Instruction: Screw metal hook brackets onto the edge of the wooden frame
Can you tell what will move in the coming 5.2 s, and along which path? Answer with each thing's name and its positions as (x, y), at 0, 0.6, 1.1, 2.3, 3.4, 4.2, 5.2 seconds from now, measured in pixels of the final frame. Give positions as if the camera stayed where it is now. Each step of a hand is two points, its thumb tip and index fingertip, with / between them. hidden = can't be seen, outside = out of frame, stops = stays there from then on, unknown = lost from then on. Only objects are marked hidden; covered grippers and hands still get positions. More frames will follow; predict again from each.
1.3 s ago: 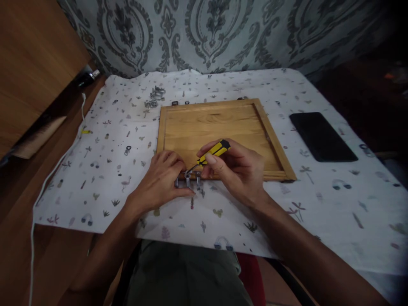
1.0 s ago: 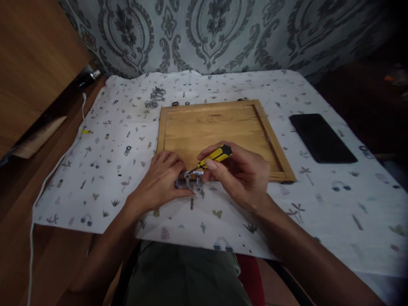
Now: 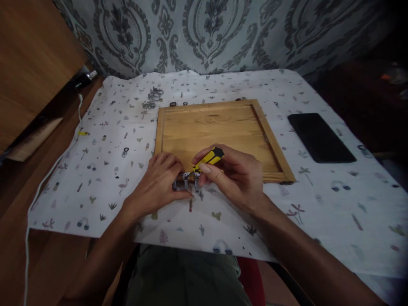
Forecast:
yellow and black screwdriver: (205, 162) (202, 163) (201, 166) (210, 159) (193, 157) (192, 160) (235, 150)
left hand: (194, 197)/(186, 177) (196, 195)/(185, 177) (197, 193)/(181, 181) (198, 196)/(186, 175) (195, 194)/(187, 175) (194, 193)/(191, 167) (197, 197)/(183, 177)
right hand: (193, 166)/(198, 172) (191, 171)/(189, 165) (183, 177)/(198, 176) (194, 160)/(206, 169) (174, 163)/(190, 168) (173, 165)/(182, 170) (223, 138)/(226, 150)

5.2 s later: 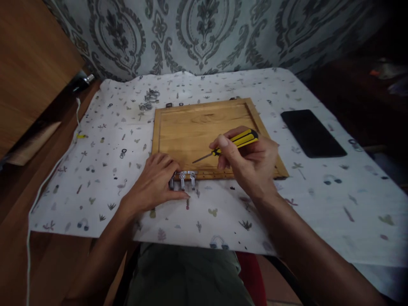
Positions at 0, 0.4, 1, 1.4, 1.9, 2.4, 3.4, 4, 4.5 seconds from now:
yellow and black screwdriver: (226, 147) (227, 149) (225, 152) (229, 151) (228, 153) (218, 157) (201, 157) (206, 163) (201, 158)
left hand: (194, 195)/(180, 176) (195, 195)/(181, 174) (199, 196)/(187, 172) (199, 197)/(192, 172) (199, 195)/(190, 174) stops
right hand: (214, 136)/(218, 148) (213, 138)/(219, 151) (211, 140)/(216, 154) (217, 138)/(220, 152) (213, 141)/(219, 156) (204, 148)/(211, 158) (181, 160)/(202, 164) (188, 165)/(193, 151) (181, 164)/(199, 163)

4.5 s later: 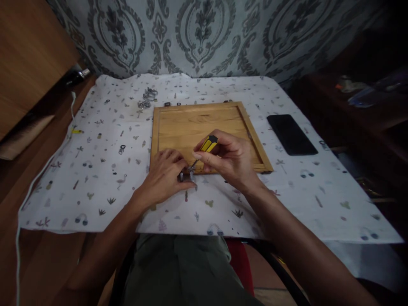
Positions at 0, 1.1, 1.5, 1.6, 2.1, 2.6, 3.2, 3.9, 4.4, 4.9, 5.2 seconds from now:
yellow and black screwdriver: (203, 151) (211, 150) (211, 150) (210, 150) (202, 152) (203, 151) (227, 142) (210, 152) (206, 152) (204, 151) (234, 139)
right hand: (187, 156)/(201, 156) (197, 146)/(208, 151) (197, 145)/(208, 150) (196, 144)/(208, 151) (191, 157)/(192, 152) (189, 154)/(202, 159) (214, 138)/(215, 145) (201, 149)/(205, 155) (195, 153)/(201, 157) (194, 157)/(199, 156) (228, 133)/(225, 140)

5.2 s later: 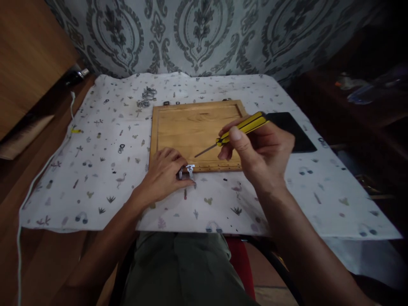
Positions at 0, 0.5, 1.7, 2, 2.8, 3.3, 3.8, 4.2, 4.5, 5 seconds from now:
yellow and black screwdriver: (231, 136) (221, 151) (213, 154) (214, 160) (236, 153) (221, 156) (218, 158) (214, 156) (214, 156) (211, 156)
right hand: (225, 130)/(223, 137) (213, 147)/(213, 154) (201, 162)/(201, 149) (200, 169)/(196, 159) (221, 163)/(218, 148) (208, 162)/(205, 156) (204, 161)/(202, 156) (196, 160)/(201, 156) (198, 157)/(203, 158) (197, 156)/(206, 159)

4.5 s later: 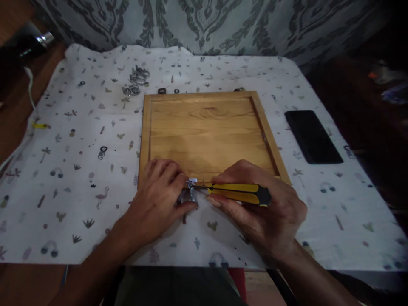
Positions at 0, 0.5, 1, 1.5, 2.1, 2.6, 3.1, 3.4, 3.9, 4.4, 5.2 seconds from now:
yellow and black screwdriver: (231, 190) (230, 191) (234, 191) (256, 184) (253, 192) (245, 194) (244, 189) (270, 170) (263, 150) (242, 148) (240, 149)
left hand: (198, 198)/(191, 181) (192, 196)/(188, 186) (191, 198)/(186, 185) (196, 206)/(185, 183) (180, 211)/(171, 182) (197, 202)/(187, 178) (195, 197)/(189, 179) (186, 196)/(180, 175) (118, 129)/(123, 122) (129, 91)/(122, 83) unknown
right hand: (204, 188)/(212, 189) (206, 195)/(216, 191) (211, 187)/(220, 191) (231, 173)/(236, 181) (229, 184)/(232, 193) (222, 189)/(225, 189) (219, 189)/(223, 180) (260, 163)/(253, 167) (274, 143)/(255, 139) (255, 136)/(244, 138) (254, 137)/(241, 139)

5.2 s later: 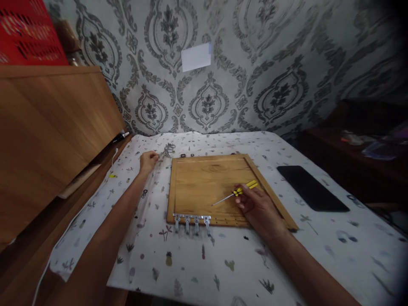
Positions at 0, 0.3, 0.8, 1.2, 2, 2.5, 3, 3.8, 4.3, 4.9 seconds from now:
yellow and black screwdriver: (236, 193) (235, 194) (236, 196) (254, 219) (246, 202) stops
metal hook bracket: hidden (161, 158) (164, 153) (207, 192) (221, 222) (222, 224) (220, 226) stops
right hand: (239, 184)/(237, 187) (238, 185)/(236, 187) (240, 185)/(237, 188) (246, 195)/(238, 200) (239, 198)/(229, 196) (225, 235)/(224, 234) (221, 236)/(223, 243) (220, 234)/(224, 244) stops

